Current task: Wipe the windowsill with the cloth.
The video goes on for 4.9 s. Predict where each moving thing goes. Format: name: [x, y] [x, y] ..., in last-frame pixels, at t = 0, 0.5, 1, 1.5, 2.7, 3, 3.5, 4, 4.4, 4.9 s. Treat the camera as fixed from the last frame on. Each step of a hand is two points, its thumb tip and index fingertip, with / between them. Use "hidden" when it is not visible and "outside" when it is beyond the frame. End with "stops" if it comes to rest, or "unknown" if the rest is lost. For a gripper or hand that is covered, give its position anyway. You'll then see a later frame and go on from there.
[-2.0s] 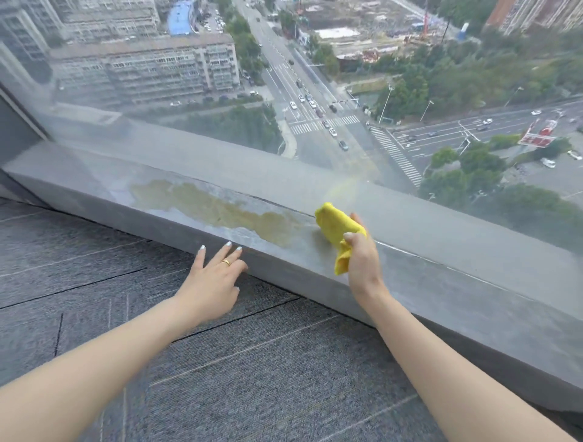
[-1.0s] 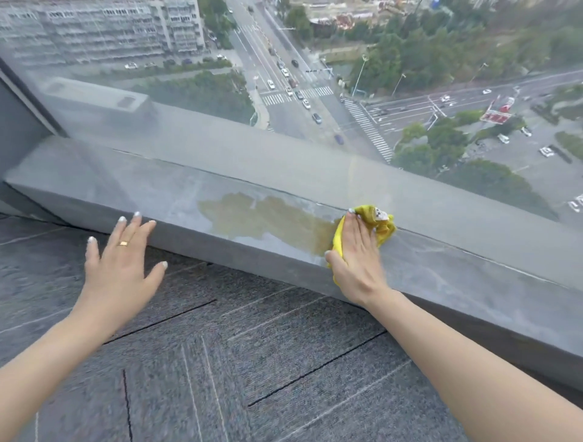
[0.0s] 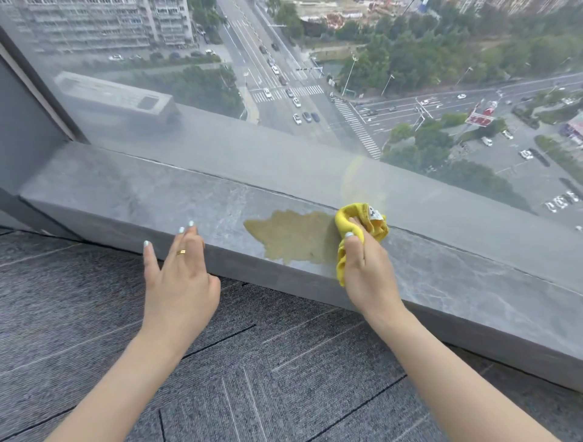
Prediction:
yellow cloth: [359, 231] [253, 226] [294, 235] [393, 264] [483, 292] [322, 241] [204, 204] [303, 231] [490, 291] outside
left hand: [200, 277]/[199, 250] [192, 280]/[197, 244] [190, 274]/[194, 239] [195, 276]/[196, 241] [201, 276]/[208, 230] [180, 280]/[173, 241] [143, 269]/[136, 228] [142, 269]/[138, 235] [387, 292]/[395, 259] outside
right hand: [350, 235]/[332, 229] [219, 212]/[241, 195] [276, 233]/[282, 201] [366, 272]/[383, 230] [437, 292]/[477, 262] [278, 266]/[316, 217] [166, 238]/[189, 175] [274, 273]/[289, 207] [455, 331]/[474, 269] outside

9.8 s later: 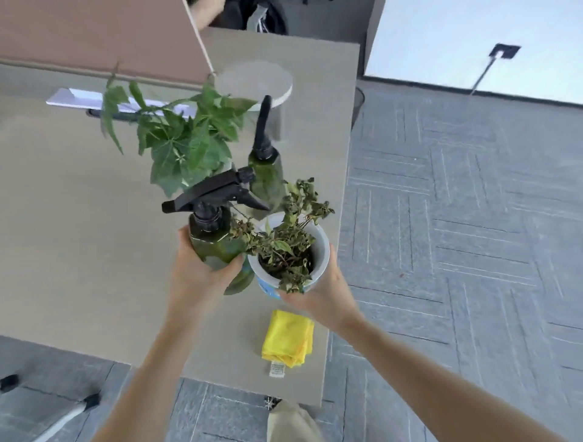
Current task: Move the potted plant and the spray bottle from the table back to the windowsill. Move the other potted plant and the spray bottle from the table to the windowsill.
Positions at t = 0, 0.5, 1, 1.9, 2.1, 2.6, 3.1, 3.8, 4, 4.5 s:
wilted plant in blue and white pot: [288, 257] outside outside outside outside outside outside outside outside hidden
green spray bottle with black trigger: [219, 242] outside outside outside outside outside outside outside outside hidden
left hand: [244, 255]/[211, 226] outside outside outside outside outside outside outside outside outside
right hand: [277, 294]/[301, 234] outside outside outside outside outside outside outside outside outside

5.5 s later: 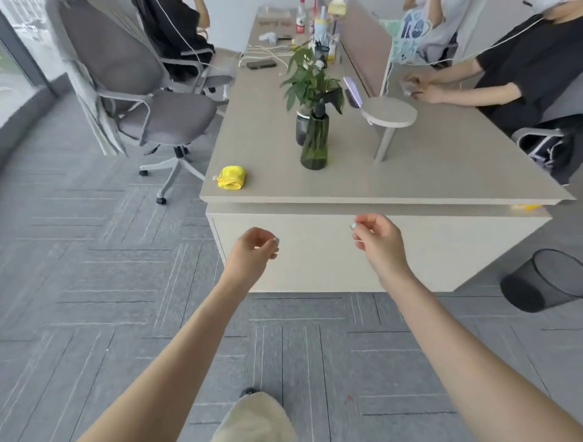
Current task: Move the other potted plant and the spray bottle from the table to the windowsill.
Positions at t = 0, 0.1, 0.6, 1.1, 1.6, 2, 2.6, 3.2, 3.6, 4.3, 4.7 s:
leafy green plant in dark pot: [308, 105] [308, 105] [308, 105] [309, 109] [310, 112] [288, 112] [177, 89] outside hidden outside outside
green spray bottle with black trigger: [316, 137] [316, 137] [316, 137] [319, 140] [319, 140] [316, 139] [224, 107] outside outside outside outside
left hand: [274, 241]/[276, 244] [269, 205]/[270, 206] [280, 131]/[277, 131] [311, 128]/[302, 116] [313, 126]/[304, 120] [292, 133]/[281, 119] [198, 133]/[177, 103] outside unknown
right hand: [355, 227]/[355, 223] [340, 202]/[338, 197] [315, 136]/[322, 136] [302, 140]/[334, 136] [305, 140]/[322, 136] [302, 143]/[315, 137] [216, 119]/[216, 105] outside outside outside outside

